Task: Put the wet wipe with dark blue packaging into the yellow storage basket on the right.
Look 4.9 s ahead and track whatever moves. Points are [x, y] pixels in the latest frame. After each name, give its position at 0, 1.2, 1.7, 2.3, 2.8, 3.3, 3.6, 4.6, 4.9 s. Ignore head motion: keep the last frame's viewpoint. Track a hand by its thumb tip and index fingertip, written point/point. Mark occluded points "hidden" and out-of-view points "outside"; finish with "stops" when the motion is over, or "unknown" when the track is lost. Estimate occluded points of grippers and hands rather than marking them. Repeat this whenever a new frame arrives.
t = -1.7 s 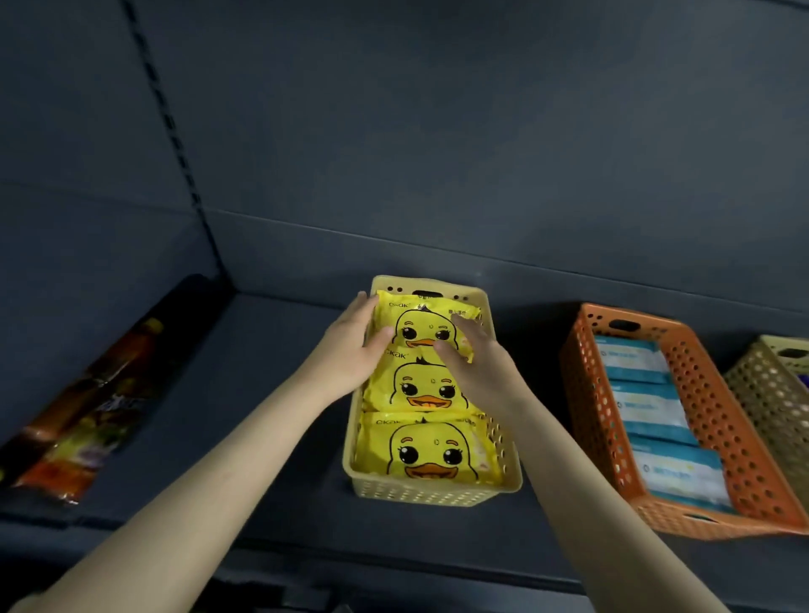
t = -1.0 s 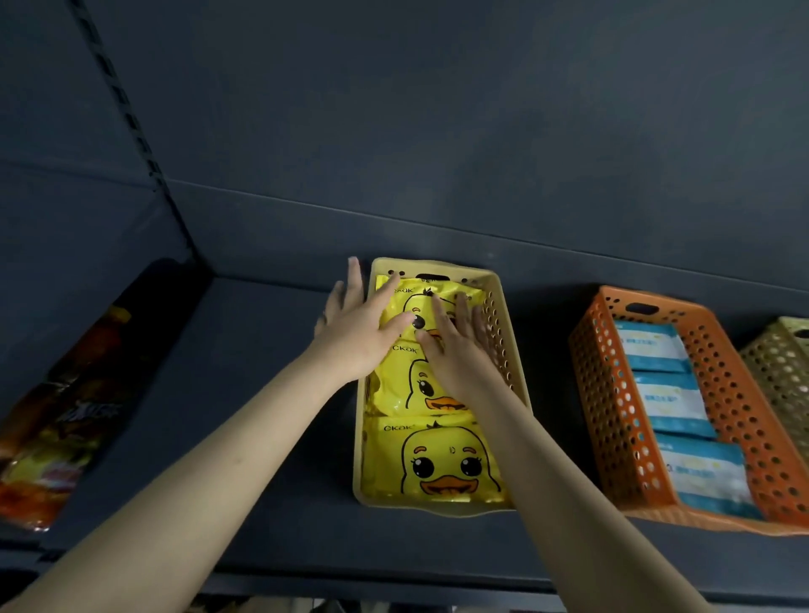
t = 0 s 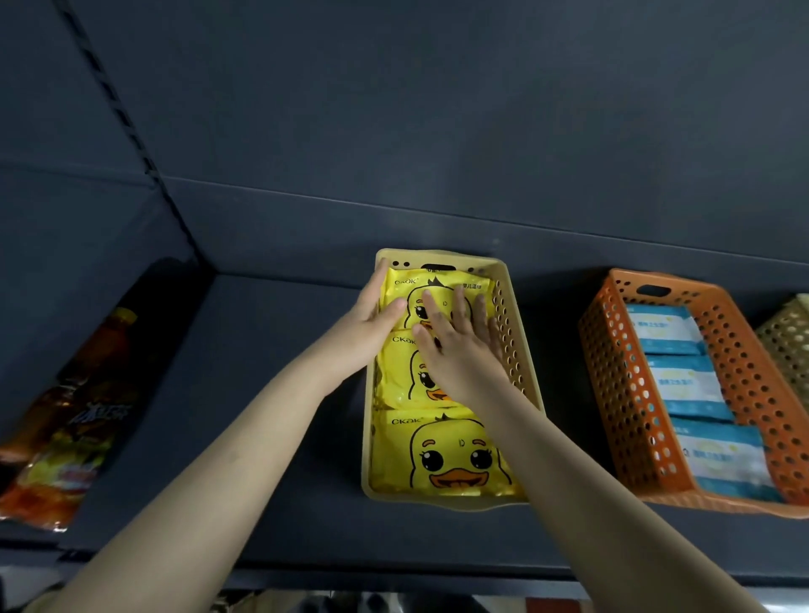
left hand: [409, 294]/[390, 253] [397, 281]/[393, 255] [387, 314]/[372, 284] [385, 313]/[378, 283] [385, 312]/[378, 287] [383, 314]/[376, 287] [382, 315]/[377, 287] [389, 313]/[373, 282] [414, 320]/[399, 282]
right hand: [416, 323]/[426, 285] [399, 312]/[414, 274] [398, 400]/[409, 342] [420, 447]/[388, 376] [424, 473]/[389, 385] [410, 452]/[396, 364] [396, 441]/[395, 354] [445, 363]/[462, 294] [462, 381]/[466, 328]

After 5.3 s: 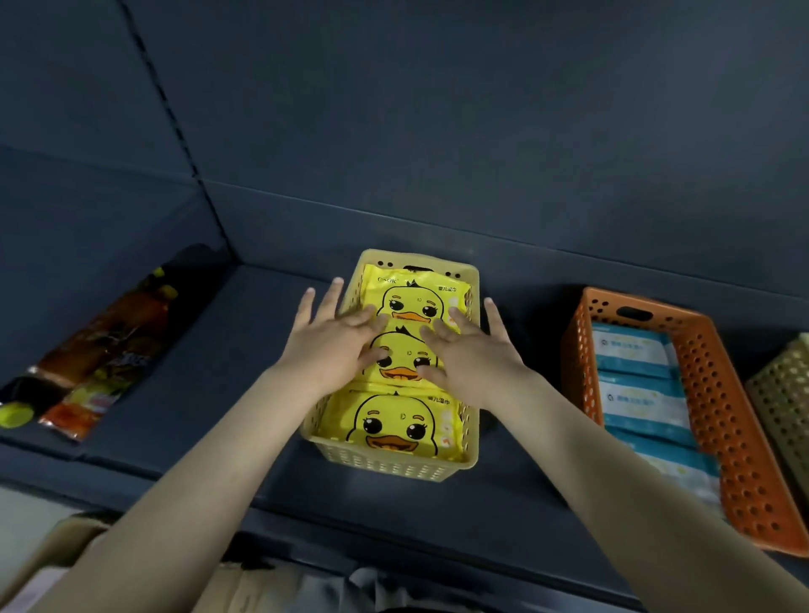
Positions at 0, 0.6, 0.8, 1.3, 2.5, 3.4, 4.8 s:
left hand: [392, 344]/[392, 306] [387, 357]/[385, 308] [372, 365]/[375, 310] [398, 324]/[390, 272] [620, 358]/[606, 327] [620, 354]/[605, 324] [613, 353]/[601, 327]
right hand: [417, 360]/[421, 319] [417, 366]/[428, 315] [430, 369]/[432, 316] [460, 327]/[479, 282] [638, 367]/[663, 353] [637, 337]/[649, 337] [664, 397]/[646, 418]

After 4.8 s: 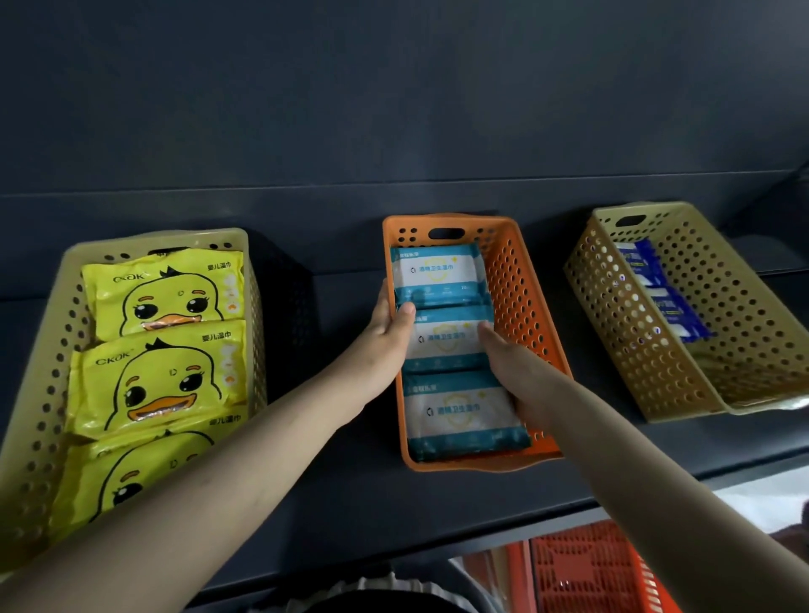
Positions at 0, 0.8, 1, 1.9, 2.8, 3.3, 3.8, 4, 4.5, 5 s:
dark blue and white wet wipe pack: [640, 263] [640, 263] [640, 263] [624, 263] [611, 265] [622, 263] [624, 264] [624, 264] [624, 264] [612, 263]
dark blue and white wet wipe pack: [675, 315] [675, 315] [675, 315] [675, 315] [675, 315] [675, 315] [668, 316] [671, 316] [664, 315] [650, 315]
left hand: [412, 298]/[404, 266] [478, 250]/[448, 216] [620, 248]/[588, 214] [634, 281]/[599, 226] [630, 263]/[596, 225] [632, 262]/[596, 226] [632, 261]/[600, 222] [633, 262]/[601, 223] [629, 262]/[598, 225] [610, 266]/[588, 226]
right hand: [480, 321]/[476, 341] [584, 199]/[554, 213] [726, 202]/[678, 225] [644, 250]/[640, 294] [611, 260]/[627, 251] [643, 248]/[643, 266] [621, 306]/[639, 278] [630, 298]/[646, 280] [625, 316]/[631, 287] [614, 302]/[639, 262]

